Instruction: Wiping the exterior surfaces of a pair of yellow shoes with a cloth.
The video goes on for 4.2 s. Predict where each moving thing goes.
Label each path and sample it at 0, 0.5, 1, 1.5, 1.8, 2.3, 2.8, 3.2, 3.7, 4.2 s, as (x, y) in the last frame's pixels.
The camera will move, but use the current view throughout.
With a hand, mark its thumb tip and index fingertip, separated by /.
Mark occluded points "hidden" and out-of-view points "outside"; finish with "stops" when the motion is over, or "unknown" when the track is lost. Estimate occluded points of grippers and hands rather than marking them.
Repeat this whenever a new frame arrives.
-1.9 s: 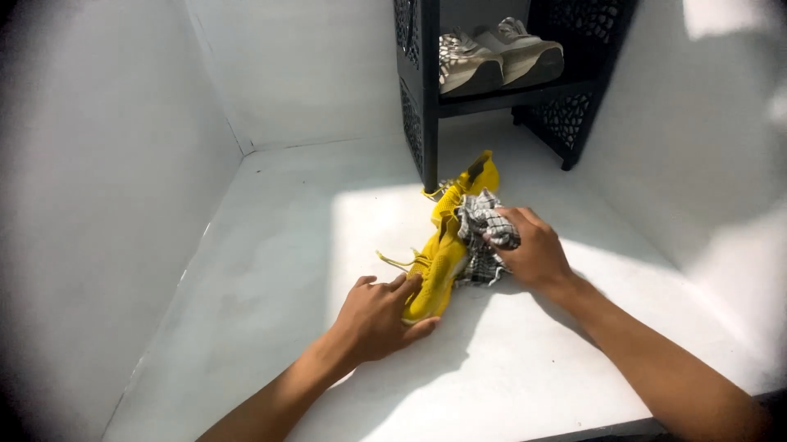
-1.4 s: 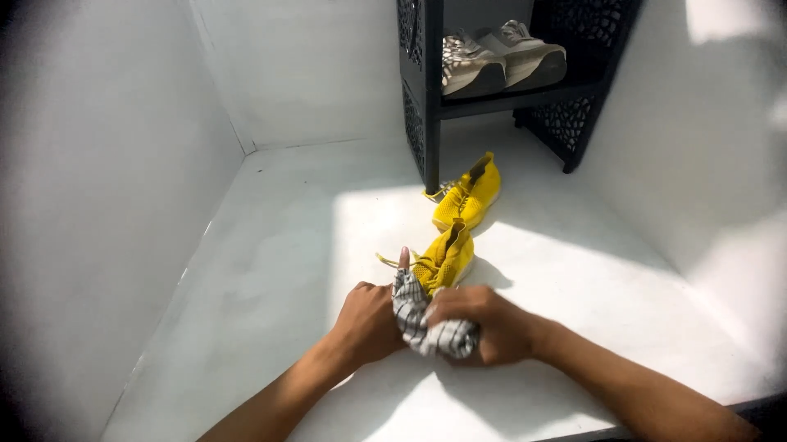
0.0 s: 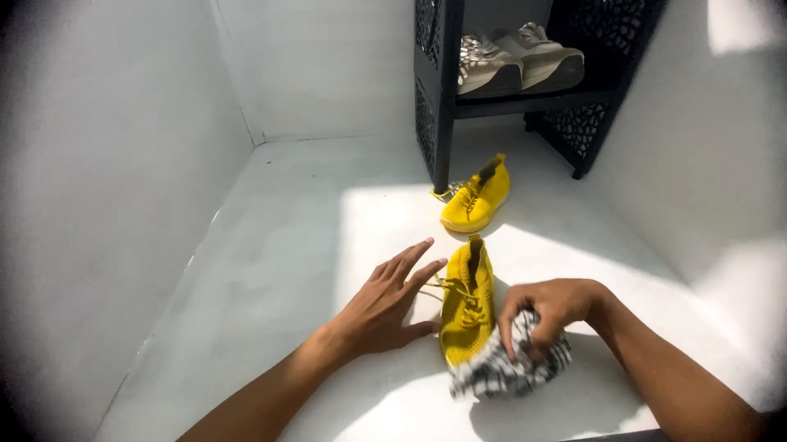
yellow knit shoe: (467, 304) (479, 325) (489, 338) (490, 315) (460, 293) (474, 298) (479, 293) (479, 293) (466, 302) (471, 299)
black and white checkered cloth: (512, 361) (479, 277) (479, 309) (500, 265) (490, 271) (510, 237) (449, 285) (516, 240) (494, 285) (505, 265)
left hand: (440, 336)/(440, 259) (458, 356)/(462, 322) (443, 329)/(430, 262) (456, 342)/(443, 255) (452, 327)/(427, 254) (455, 349)/(443, 281) (457, 346)/(440, 298) (463, 346)/(439, 278) (459, 345)/(437, 287) (458, 350)/(441, 276)
right hand: (534, 348)/(512, 350) (483, 300)/(482, 235) (488, 333)/(470, 302) (511, 279)/(516, 249) (504, 284)/(497, 250) (522, 265)/(518, 229) (465, 313)/(461, 280) (522, 258)/(514, 230) (490, 302)/(483, 271) (488, 278)/(506, 241)

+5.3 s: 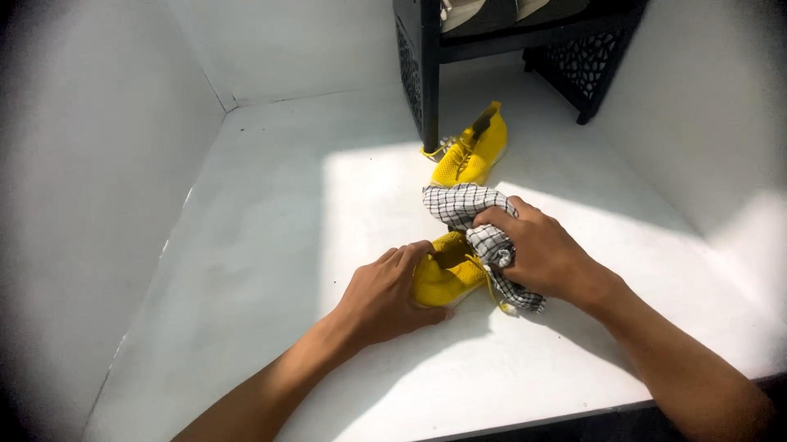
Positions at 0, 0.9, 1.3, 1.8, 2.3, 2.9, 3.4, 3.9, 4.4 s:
yellow knit shoe: (455, 268) (457, 276) (451, 291) (445, 287) (442, 262) (435, 273) (431, 281) (427, 261) (452, 248)
black and white checkered cloth: (484, 236) (499, 236) (476, 250) (454, 266) (465, 212) (460, 223) (448, 203) (463, 204) (487, 197)
left hand: (448, 319)/(428, 246) (452, 330)/(432, 256) (452, 340)/(427, 267) (449, 336)/(424, 269) (439, 308)/(411, 248) (434, 302)/(415, 251) (406, 283)/(409, 265) (418, 303)/(402, 251) (443, 295)/(430, 235)
right hand: (502, 263)/(477, 216) (500, 260)/(487, 218) (481, 270)/(471, 234) (457, 299)/(450, 262) (480, 238)/(464, 198) (464, 248)/(459, 212) (459, 242)/(450, 209) (475, 238)/(468, 199) (490, 235)/(487, 198)

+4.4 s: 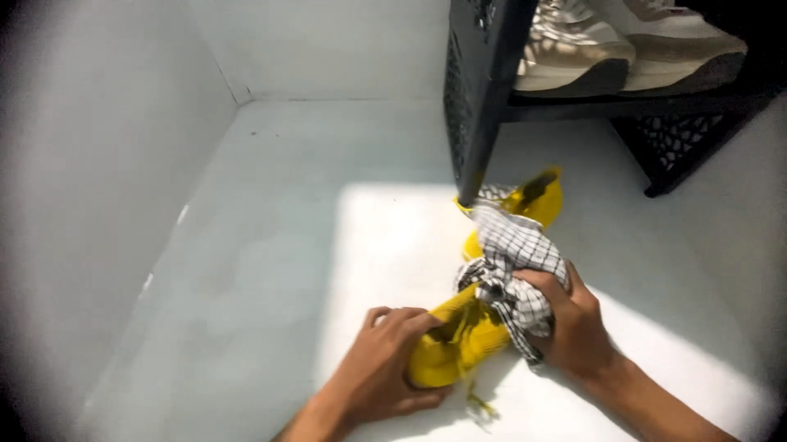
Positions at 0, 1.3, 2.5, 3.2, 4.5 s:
yellow knit shoe: (460, 338) (434, 327) (438, 327) (434, 327) (446, 337)
black and white checkered cloth: (512, 275) (488, 283) (434, 339) (433, 336) (512, 274)
left hand: (441, 397)/(436, 317) (418, 385)/(406, 291) (416, 393)/(412, 316) (416, 392)/(405, 315) (422, 412)/(423, 327)
right hand: (508, 320)/(512, 280) (489, 299)/(503, 264) (432, 352)/(449, 308) (437, 344)/(450, 299) (523, 290)/(533, 252)

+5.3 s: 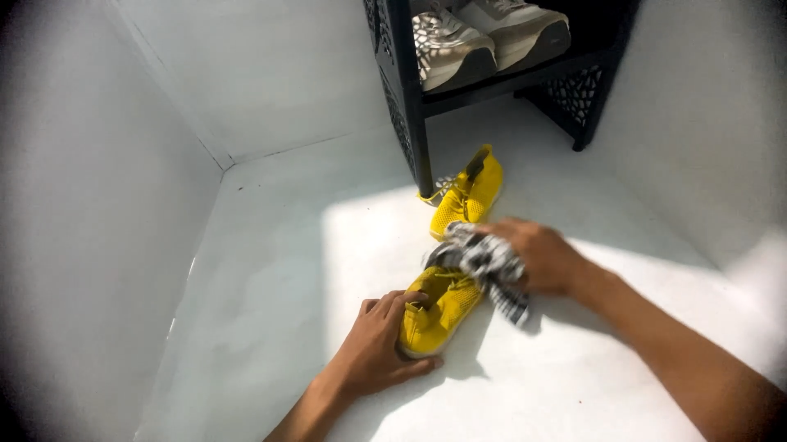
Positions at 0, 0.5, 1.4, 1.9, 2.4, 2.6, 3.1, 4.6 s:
yellow knit shoe: (440, 307) (448, 298) (449, 298) (450, 300) (442, 295) (447, 298) (448, 292) (439, 299)
black and white checkered cloth: (487, 264) (449, 334) (453, 339) (512, 257) (463, 325) (504, 274) (457, 354) (492, 296)
left hand: (439, 367)/(423, 298) (436, 373)/(424, 298) (437, 372)/(421, 293) (441, 367)/(423, 295) (438, 366)/(422, 291) (441, 363)/(424, 292) (434, 363)/(421, 290) (440, 368)/(412, 277)
right hand: (498, 280)/(476, 230) (454, 352)/(440, 312) (453, 373)/(426, 314) (511, 274)/(500, 240) (456, 346)/(431, 283) (499, 294)/(480, 247) (442, 364)/(424, 325) (485, 306)/(478, 275)

